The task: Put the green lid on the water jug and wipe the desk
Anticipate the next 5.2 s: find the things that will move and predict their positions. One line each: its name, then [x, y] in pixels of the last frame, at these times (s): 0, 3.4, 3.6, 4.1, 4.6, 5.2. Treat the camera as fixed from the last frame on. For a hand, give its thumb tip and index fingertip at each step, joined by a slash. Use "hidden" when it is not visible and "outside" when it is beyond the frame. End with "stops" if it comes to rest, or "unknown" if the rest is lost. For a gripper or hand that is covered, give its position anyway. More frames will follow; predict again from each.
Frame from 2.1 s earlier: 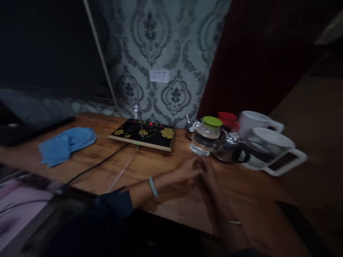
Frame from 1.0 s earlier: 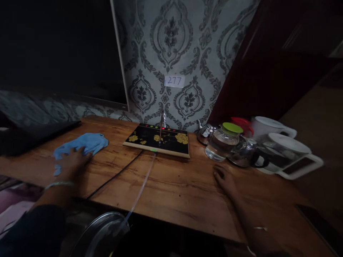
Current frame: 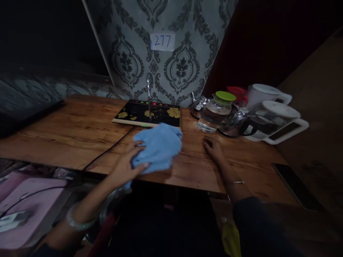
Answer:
blue cleaning cloth: [158, 147] [211, 148] [197, 142] [189, 125] [189, 115] [189, 136]
left hand: [147, 162]/[145, 148] [127, 147]/[131, 137] [126, 148]/[127, 142] [125, 148]/[127, 142] unknown
right hand: [204, 143]/[202, 139] [200, 146]/[201, 137] [188, 143]/[186, 134] [185, 125]/[181, 119] [184, 113]/[182, 113] [183, 139]/[182, 134]

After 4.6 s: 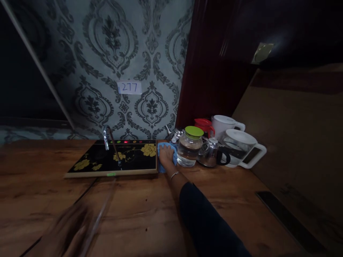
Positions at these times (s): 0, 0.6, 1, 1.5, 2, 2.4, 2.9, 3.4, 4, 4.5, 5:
blue cleaning cloth: [167, 155] [171, 182] [141, 208] [146, 244] [145, 247] outside [96, 245] [116, 254] [173, 231] [58, 219] outside
clear plastic hose: [101, 213] [101, 213] [101, 213] [101, 213] outside outside outside hidden hidden hidden hidden
black power cord: [85, 193] [85, 193] [85, 193] [85, 193] [85, 193] [85, 193] [85, 193] outside outside outside [90, 198]
right hand: [163, 150]/[161, 149] [165, 185]/[163, 177] [135, 214]/[133, 198] outside/[136, 240] outside/[133, 241] outside [91, 246]/[86, 227] [116, 254]/[103, 245] [168, 213]/[165, 209] [63, 210]/[65, 198] outside

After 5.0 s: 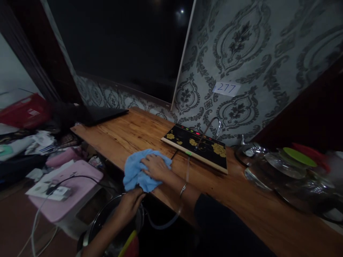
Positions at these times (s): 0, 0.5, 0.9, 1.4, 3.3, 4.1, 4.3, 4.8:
blue cleaning cloth: [145, 170] [142, 171] [197, 181] [206, 185] [319, 245] [321, 253] [266, 215] [217, 212]
clear plastic hose: [183, 201] [183, 201] [183, 201] [196, 203] hidden [193, 182] stops
black power cord: [174, 156] [158, 169] stops
left hand: [145, 194]/[146, 199] [128, 179]/[128, 178] [164, 205]/[165, 202] [174, 207]/[175, 207] unknown
right hand: [141, 171]/[141, 164] [138, 169]/[137, 165] [202, 173]/[197, 165] [195, 194]/[192, 180] [308, 240]/[305, 228] [304, 246]/[300, 232] [249, 213]/[247, 200] [214, 231]/[204, 208]

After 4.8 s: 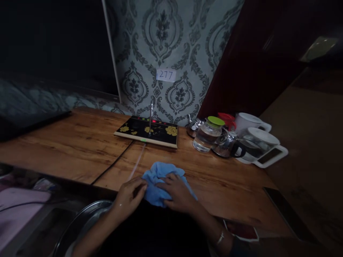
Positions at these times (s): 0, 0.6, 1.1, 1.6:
blue cleaning cloth: [165, 183] [157, 165] [161, 183] [130, 157]
left hand: [146, 185]/[148, 189] [145, 193]/[149, 195] [161, 210]/[167, 198] [130, 173]/[133, 156]
right hand: [162, 198]/[154, 184] [147, 176]/[146, 165] [166, 196]/[161, 178] [155, 180]/[153, 165]

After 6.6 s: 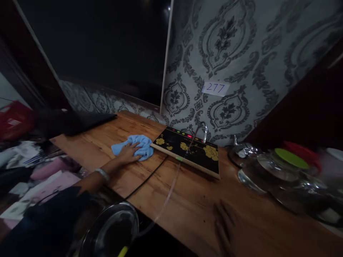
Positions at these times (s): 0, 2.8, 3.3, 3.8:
right hand: [218, 223]/[212, 203] outside outside outside

